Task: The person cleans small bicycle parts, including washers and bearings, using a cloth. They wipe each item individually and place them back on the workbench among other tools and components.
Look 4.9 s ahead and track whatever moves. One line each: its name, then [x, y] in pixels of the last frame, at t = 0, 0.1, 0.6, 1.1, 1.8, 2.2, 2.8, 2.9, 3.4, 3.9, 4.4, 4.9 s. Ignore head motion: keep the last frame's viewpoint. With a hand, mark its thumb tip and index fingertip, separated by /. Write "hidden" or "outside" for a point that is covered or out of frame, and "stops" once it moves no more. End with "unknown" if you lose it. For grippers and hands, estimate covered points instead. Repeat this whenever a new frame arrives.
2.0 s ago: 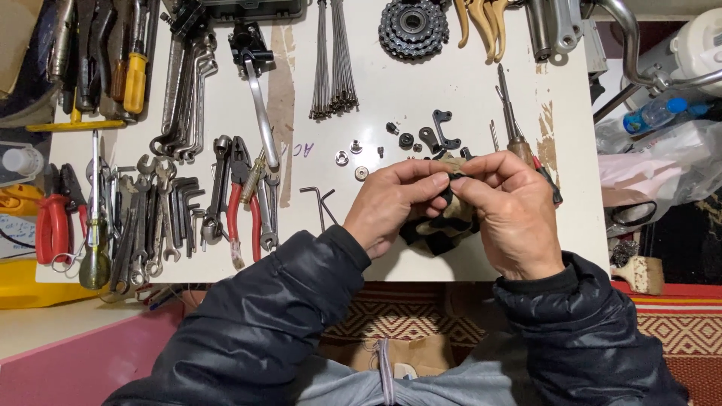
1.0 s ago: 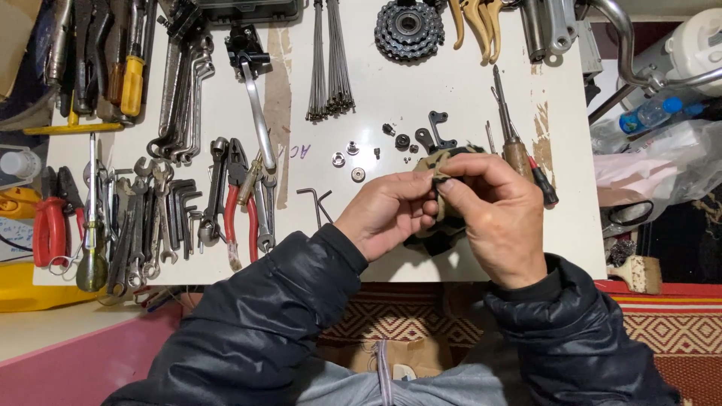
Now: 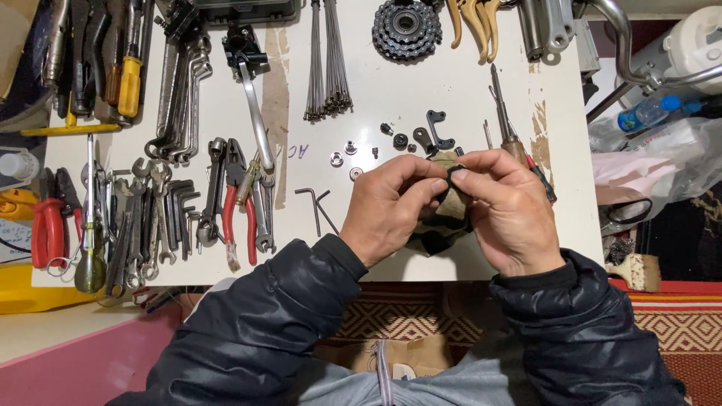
right hand: [453, 172]/[460, 157] [453, 170]/[458, 153] [456, 170]/[462, 154] [445, 187]/[453, 172] [445, 180]/[453, 157] [450, 189]/[447, 172] [447, 183]/[453, 162] [449, 183]/[454, 165] [447, 184]/[450, 166] [450, 179]/[449, 167] [451, 184]/[456, 169] [447, 185]/[449, 170]

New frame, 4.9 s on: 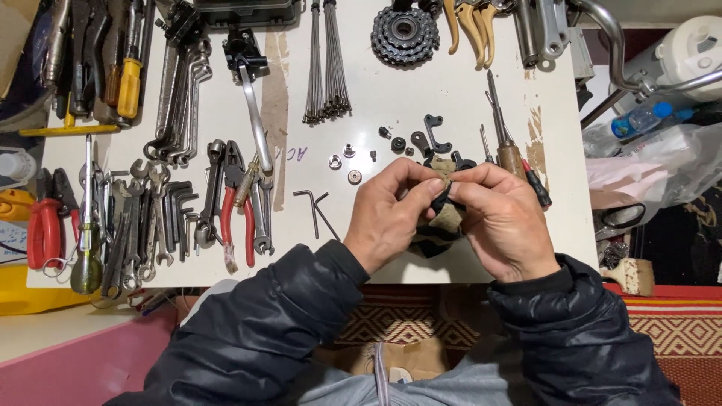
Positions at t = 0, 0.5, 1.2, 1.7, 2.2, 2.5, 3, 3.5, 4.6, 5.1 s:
camouflage cloth: [440, 217] [432, 223] stops
left hand: [437, 182]/[438, 181] [433, 184]/[433, 183] [425, 163]/[431, 157] [426, 168]/[432, 163] [433, 171]/[434, 170] [432, 171]/[435, 172] [430, 168]/[432, 169] [433, 173]/[434, 174] [433, 177]/[432, 175] [429, 170]/[431, 170]

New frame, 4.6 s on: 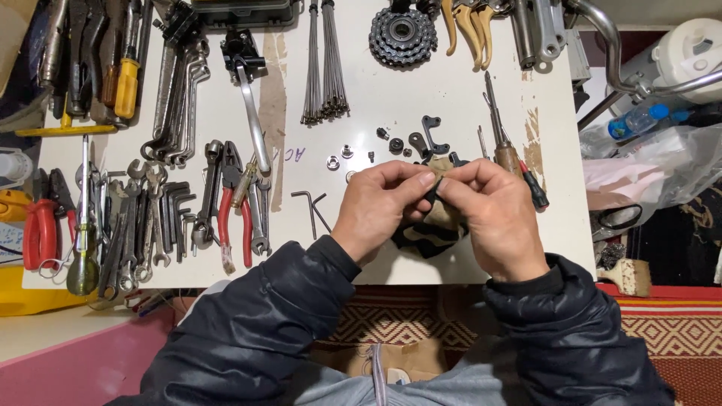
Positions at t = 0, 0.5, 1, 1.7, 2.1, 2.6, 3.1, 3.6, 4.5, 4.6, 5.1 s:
camouflage cloth: [431, 221] [428, 224] [421, 227] [432, 218] [424, 228] [423, 229] [421, 230] [420, 229] [436, 200] [442, 198] [460, 194]
small metal washer: hidden hidden hidden [425, 170] hidden hidden hidden hidden hidden hidden [330, 163]
left hand: [429, 179]/[429, 176] [425, 172]/[428, 172] [421, 167]/[425, 172] [416, 164]/[423, 157] [427, 173]/[429, 163] [428, 170]/[429, 164] [426, 170]/[427, 163] [427, 171]/[428, 164] [346, 171]/[345, 173] [336, 169]/[336, 170] [327, 177]/[324, 180]
right hand: [440, 188]/[440, 181] [445, 185]/[442, 176] [433, 179]/[430, 175] [447, 174]/[449, 165] [436, 180]/[434, 174] [442, 184]/[440, 178] [438, 184]/[434, 180] [441, 183]/[438, 179] [503, 156]/[506, 148] [514, 152]/[517, 145] [540, 147]/[541, 141]

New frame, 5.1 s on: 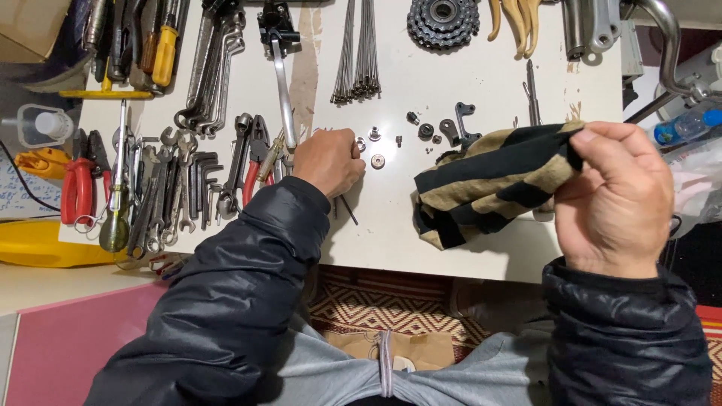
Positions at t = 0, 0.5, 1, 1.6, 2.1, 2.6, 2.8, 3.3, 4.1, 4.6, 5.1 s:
camouflage cloth: [494, 184] [534, 177] [545, 180] [548, 182] [528, 184] [509, 187] [501, 193] [481, 200] [479, 208] [479, 205] [484, 205]
small dark bolt: [398, 141] [398, 141] [398, 141] hidden hidden [445, 131] [463, 141] [477, 156] [486, 168] stops
left hand: [352, 159]/[349, 162] [389, 176]/[381, 176] [394, 156]/[388, 150] [398, 148]/[394, 148] [402, 147]/[397, 149] [434, 133]/[444, 130] [450, 145]/[458, 136] [466, 156]/[475, 154] [474, 170]/[477, 173] [474, 172]/[472, 182] [474, 174]/[474, 173]
right hand: [588, 139]/[590, 133] [644, 138]/[645, 130] [663, 143]/[666, 130] [665, 146]/[667, 136] [621, 142]/[622, 133] [581, 147]/[585, 134] [543, 153]/[547, 142] [490, 174]/[490, 164] [498, 183]/[502, 173] [496, 183]/[501, 175] [500, 176]/[505, 164]

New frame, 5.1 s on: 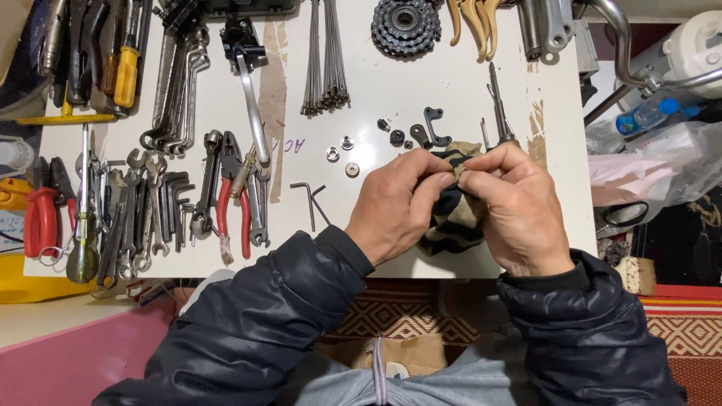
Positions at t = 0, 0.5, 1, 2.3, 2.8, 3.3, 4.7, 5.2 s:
camouflage cloth: [455, 209] [449, 211] [447, 207] [445, 209] [451, 205] [448, 212] [440, 214] [447, 204]
small dark bolt: [454, 172] [456, 170] hidden hidden [442, 156] [453, 171] [429, 164] [405, 157]
left hand: [442, 179]/[441, 178] [445, 175]/[442, 186] [438, 164]/[437, 182] [440, 171]/[433, 189] [433, 161]/[438, 169] [443, 173]/[440, 187] [423, 169]/[430, 177] [392, 167]/[409, 150]
right hand: [469, 179]/[473, 167] [464, 180]/[468, 174] [459, 182]/[458, 169] [459, 190]/[460, 181] [470, 172]/[472, 163] [460, 179]/[462, 173] [445, 179]/[441, 166] [462, 168]/[462, 144]

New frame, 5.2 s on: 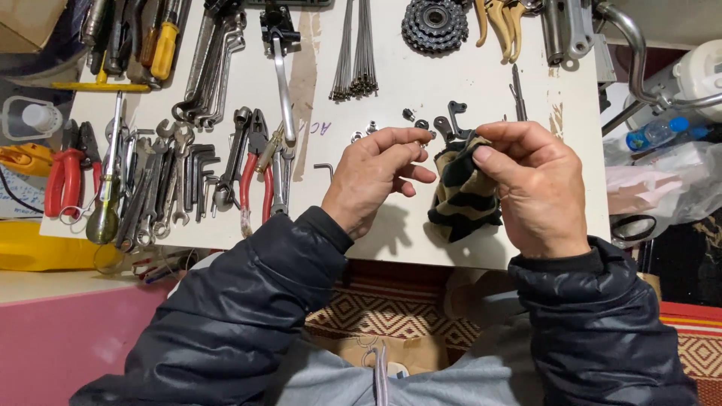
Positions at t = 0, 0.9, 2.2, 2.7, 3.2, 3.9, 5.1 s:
camouflage cloth: [465, 189] [447, 202] [450, 203] [455, 192] [454, 187] [453, 179] [447, 190]
left hand: [413, 151]/[430, 137] [426, 161]/[429, 146] [438, 167]/[443, 181] [449, 172]/[452, 181] [442, 167]/[447, 169] [441, 164]/[442, 166] [439, 172]/[437, 174]
right hand: [482, 155]/[483, 132] [449, 163]/[442, 145] [469, 161]/[462, 147] [480, 163]/[482, 151] [466, 158]/[470, 123] [474, 154]/[470, 138] [460, 152]/[454, 157]

